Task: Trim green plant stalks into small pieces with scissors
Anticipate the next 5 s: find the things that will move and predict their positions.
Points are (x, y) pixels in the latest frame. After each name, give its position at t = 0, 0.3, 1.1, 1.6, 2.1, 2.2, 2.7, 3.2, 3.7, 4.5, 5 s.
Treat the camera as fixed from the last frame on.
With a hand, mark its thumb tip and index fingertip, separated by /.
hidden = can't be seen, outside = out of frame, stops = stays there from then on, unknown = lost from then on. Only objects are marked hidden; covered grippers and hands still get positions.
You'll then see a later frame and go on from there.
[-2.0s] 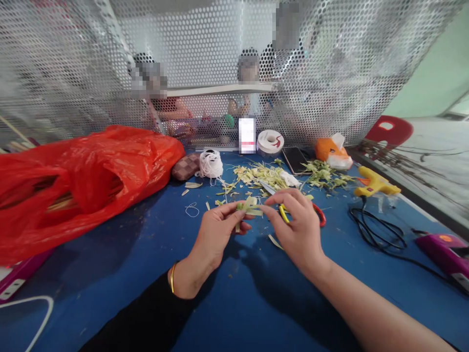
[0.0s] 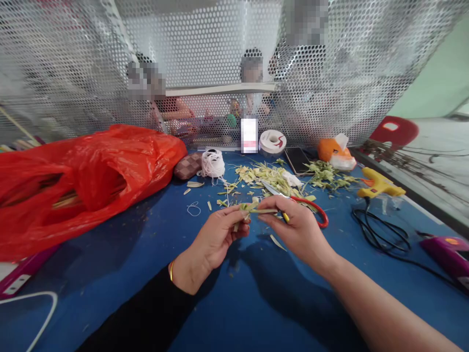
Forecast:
woven green leaf piece with strip ends: (248, 209) (248, 213) (253, 216) (252, 216) (253, 217) (253, 217) (251, 213) (250, 213) (261, 224) (253, 211) (253, 224)
left hand: (252, 212)/(251, 212) (255, 216)/(258, 213) (260, 218)/(261, 214) (257, 219)/(249, 214) (258, 220)/(251, 218) (257, 220)/(251, 218) (255, 215)/(247, 214) (256, 215)/(249, 214) (264, 226)/(261, 222) (259, 218)/(257, 215) (258, 215)/(260, 221)
right hand: (261, 215)/(257, 210) (258, 216)/(251, 218) (259, 211)/(258, 217) (259, 216)/(259, 222) (259, 216)/(259, 223) (258, 216)/(260, 220) (259, 212)/(261, 215) (257, 217)/(258, 222) (259, 207)/(261, 217) (265, 200)/(262, 209) (258, 214)/(260, 220)

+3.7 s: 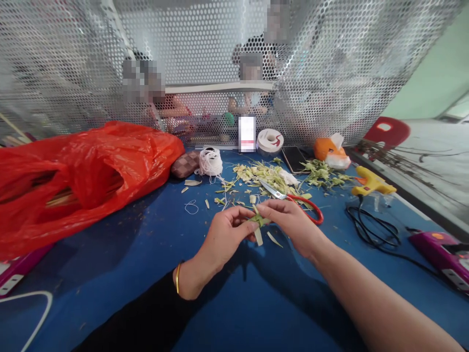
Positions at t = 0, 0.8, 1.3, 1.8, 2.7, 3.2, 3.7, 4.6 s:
woven green leaf piece with strip ends: (259, 221) (250, 209) (251, 221) (241, 206) (244, 208) (242, 211) (244, 211) (259, 232)
left hand: (261, 223)/(258, 219) (256, 215)/(255, 212) (255, 212)/(257, 219) (248, 206)/(247, 209) (251, 211)/(247, 205) (248, 208)/(248, 205) (254, 210)/(251, 209) (265, 222)/(268, 234)
right hand: (257, 204)/(259, 214) (262, 197)/(260, 207) (255, 212)/(258, 217) (258, 204)/(259, 209) (237, 238)/(247, 253) (254, 210)/(260, 222) (255, 219)/(263, 236) (255, 213)/(260, 221)

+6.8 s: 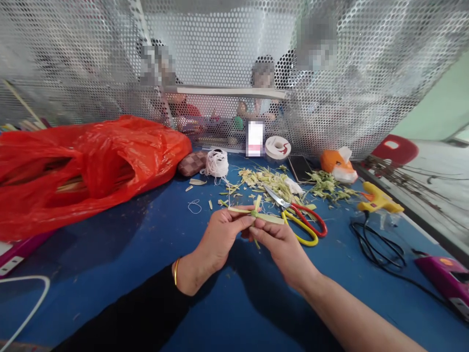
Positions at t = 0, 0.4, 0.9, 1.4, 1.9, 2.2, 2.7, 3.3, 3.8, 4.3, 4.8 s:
woven green leaf piece with strip ends: (255, 214) (254, 215) (249, 211) (251, 217) (249, 216) (249, 215) (248, 215) (259, 226) (262, 234) (259, 231) (257, 225)
left hand: (259, 218)/(258, 215) (258, 219)/(257, 209) (252, 214)/(254, 209) (256, 216)/(257, 214) (252, 208)/(257, 210) (256, 216)/(254, 210) (253, 212)/(252, 210) (270, 230)/(263, 225) (275, 245)/(264, 237) (272, 228)/(266, 229) (262, 220)/(257, 217)
right hand: (250, 226)/(249, 242) (249, 229)/(252, 247) (250, 225)/(252, 238) (255, 226)/(263, 244) (255, 226)/(262, 245) (255, 225)/(262, 243) (255, 224)/(260, 241) (262, 213)/(266, 223) (265, 216)/(270, 227) (265, 213)/(268, 223) (263, 213)/(265, 223)

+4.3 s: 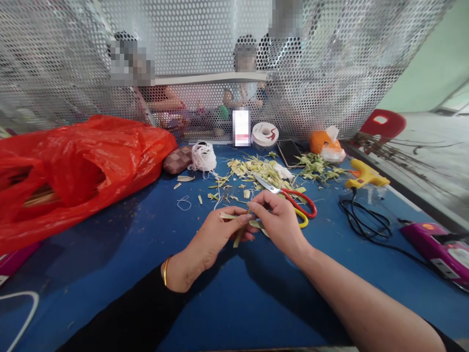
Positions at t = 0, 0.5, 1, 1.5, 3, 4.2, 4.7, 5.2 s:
woven green leaf piece with strip ends: (246, 221) (244, 216) (239, 209) (243, 212) (242, 220) (242, 213) (241, 206) (240, 205)
left hand: (257, 217)/(253, 218) (248, 210)/(244, 207) (244, 204)/(239, 205) (247, 209)/(241, 207) (252, 221)/(251, 223) (245, 213)/(247, 212) (241, 207)/(243, 203) (242, 208)/(244, 198)
right hand: (251, 203)/(255, 212) (248, 203)/(252, 212) (243, 205)/(242, 209) (244, 211)/(247, 215) (245, 209)/(241, 216) (249, 204)/(252, 213) (257, 195)/(255, 201) (225, 225)/(225, 231)

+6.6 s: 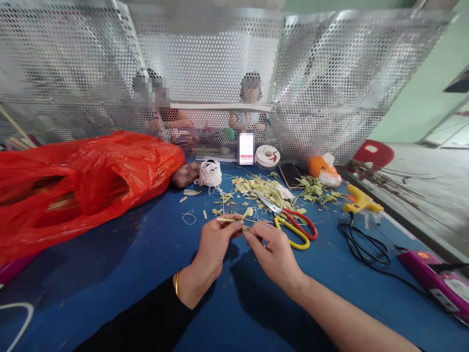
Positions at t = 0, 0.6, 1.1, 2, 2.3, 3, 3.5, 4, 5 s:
woven green leaf piece with strip ends: (241, 223) (242, 230) (247, 233) (266, 220) (264, 225) (248, 235) stops
broad pale leaf piece: (191, 193) (191, 193) (191, 193) (191, 193) (199, 196) (222, 205) (244, 213) (249, 224) (253, 222)
left hand: (246, 222)/(242, 218) (246, 230)/(249, 224) (251, 237)/(257, 232) (215, 197)/(218, 194) (199, 198)/(199, 191) (200, 187)/(197, 182) (242, 206)/(241, 209) (246, 218)/(241, 218) (255, 226)/(253, 227)
right hand: (246, 231)/(257, 250) (252, 222)/(254, 228) (254, 224)/(256, 234) (272, 203)/(268, 214) (271, 204)/(267, 213) (267, 208)/(265, 212) (249, 226)/(248, 226) (252, 223)/(257, 229) (257, 220)/(257, 223)

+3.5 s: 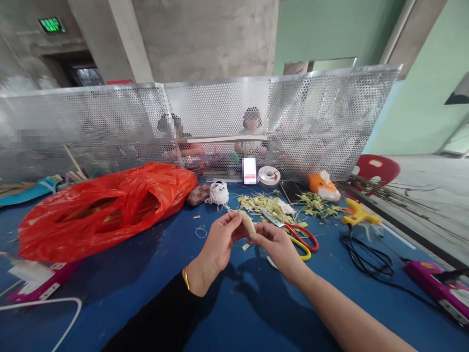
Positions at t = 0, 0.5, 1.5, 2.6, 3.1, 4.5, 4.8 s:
broad pale leaf piece: (248, 224) (248, 232) (253, 231) (244, 226) (246, 228) (238, 219) (242, 223)
left hand: (244, 216)/(244, 220) (249, 227)/(245, 228) (256, 234)/(255, 236) (253, 234)/(250, 234) (254, 235)/(250, 237) (246, 226)/(243, 227) (250, 230)/(247, 231)
right hand: (250, 233)/(251, 234) (253, 230)/(259, 237) (258, 229)/(259, 232) (255, 237)/(252, 240) (255, 236)/(256, 240) (265, 223)/(268, 220) (254, 236)/(257, 231)

